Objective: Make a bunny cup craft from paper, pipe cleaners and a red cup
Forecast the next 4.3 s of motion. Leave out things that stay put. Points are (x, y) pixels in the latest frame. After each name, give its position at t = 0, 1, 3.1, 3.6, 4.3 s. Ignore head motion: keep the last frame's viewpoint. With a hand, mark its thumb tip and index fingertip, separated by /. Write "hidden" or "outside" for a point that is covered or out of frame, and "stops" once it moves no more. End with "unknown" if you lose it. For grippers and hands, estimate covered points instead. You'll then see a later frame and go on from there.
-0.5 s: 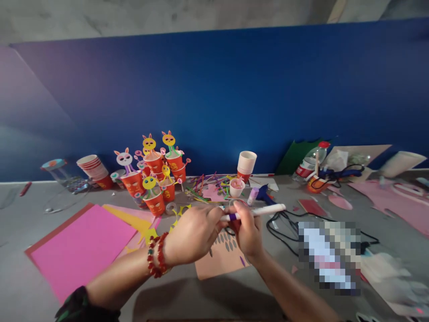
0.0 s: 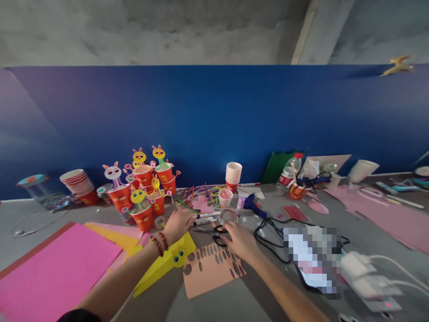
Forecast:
black-handled scissors: (214, 233) (245, 238) (233, 225) (227, 277) (211, 251)
peach paper sheet with cutouts: (213, 270) (213, 270) (187, 245) (173, 258) (168, 249)
left hand: (195, 215)/(196, 218) (206, 245)/(209, 228) (201, 250)/(219, 260) (192, 252)/(206, 249) (188, 236)/(199, 234)
right hand: (221, 233)/(222, 232) (254, 245)/(252, 242) (226, 233)/(228, 228) (230, 295)/(224, 293) (210, 258)/(209, 263)

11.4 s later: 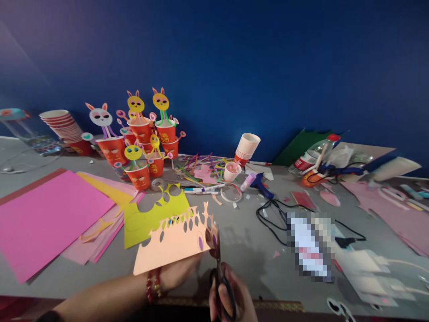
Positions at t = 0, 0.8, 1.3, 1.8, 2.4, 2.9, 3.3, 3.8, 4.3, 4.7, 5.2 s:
black-handled scissors: (219, 271) (223, 273) (226, 272) (230, 271) (242, 268) (241, 241) (239, 239) (241, 237) (243, 240) (237, 240) (245, 234)
peach paper sheet with cutouts: (176, 241) (176, 239) (177, 238) (182, 235) (194, 225) (203, 235) (200, 233) (191, 227) (212, 212) (212, 211) (218, 211)
small peach and purple paper ear: hidden hidden hidden hidden hidden hidden hidden hidden (216, 247) (213, 254) (220, 236)
right hand: (218, 282)/(213, 291) (223, 282)/(217, 296) (231, 290)/(218, 282) (232, 285)/(230, 299) (242, 280)/(251, 299) (224, 251)/(231, 244) (222, 252)/(230, 243) (220, 246)/(228, 242) (223, 244)/(228, 240) (219, 246)/(225, 239) (229, 237)/(233, 233)

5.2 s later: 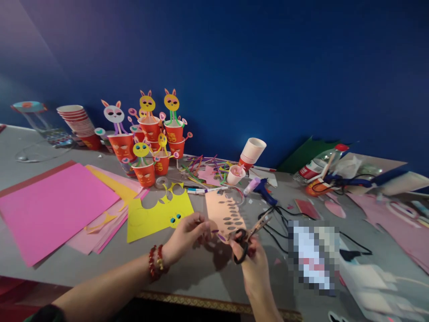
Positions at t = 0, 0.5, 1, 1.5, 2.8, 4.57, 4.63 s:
black-handled scissors: (247, 238) (242, 242) (237, 254) (220, 267) (221, 262) hidden (222, 265)
peach paper sheet with cutouts: (225, 213) (225, 213) (217, 204) (215, 200) (216, 208) stops
small peach and purple paper ear: (222, 238) (219, 235) (214, 229) (212, 227) (212, 231) stops
left hand: (212, 221)/(208, 229) (220, 237)/(215, 243) (216, 229)/(213, 235) (214, 227)/(209, 235) (215, 231)/(211, 238) stops
right hand: (230, 239)/(234, 236) (227, 240)/(233, 237) (222, 256)/(225, 259) (215, 273)/(216, 283) (213, 269)/(215, 278) unknown

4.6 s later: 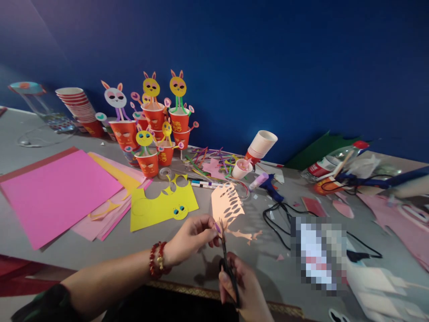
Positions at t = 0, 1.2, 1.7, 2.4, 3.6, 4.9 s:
black-handled scissors: (226, 259) hidden (230, 264) (232, 269) stops
small peach and purple paper ear: (218, 228) (218, 229) (218, 233) (220, 240) stops
left hand: (222, 230)/(216, 235) (223, 230)/(217, 236) (223, 234)/(216, 239) (226, 242)/(220, 248) (226, 243)/(219, 248) (226, 247)/(220, 252)

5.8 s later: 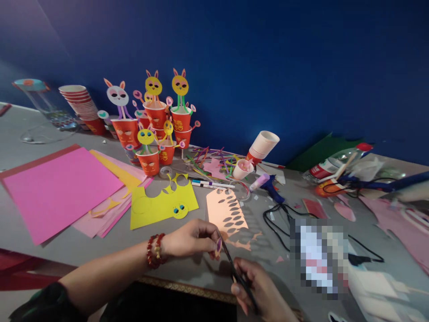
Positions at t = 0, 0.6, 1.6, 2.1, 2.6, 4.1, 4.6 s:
black-handled scissors: (235, 270) (235, 270) (241, 237) (240, 234) hidden (225, 255) (241, 254)
small peach and purple paper ear: (219, 244) (219, 244) (220, 246) (219, 241) (217, 231) stops
left hand: (225, 248)/(219, 254) (225, 247)/(219, 253) (218, 250)/(215, 253) (219, 239)/(216, 244) (222, 232)/(214, 234) (222, 231)/(211, 232) (220, 229)/(212, 231)
right hand: (230, 282)/(241, 282) (230, 280)/(240, 280) (221, 243)/(227, 237) (219, 242)/(227, 232) unknown

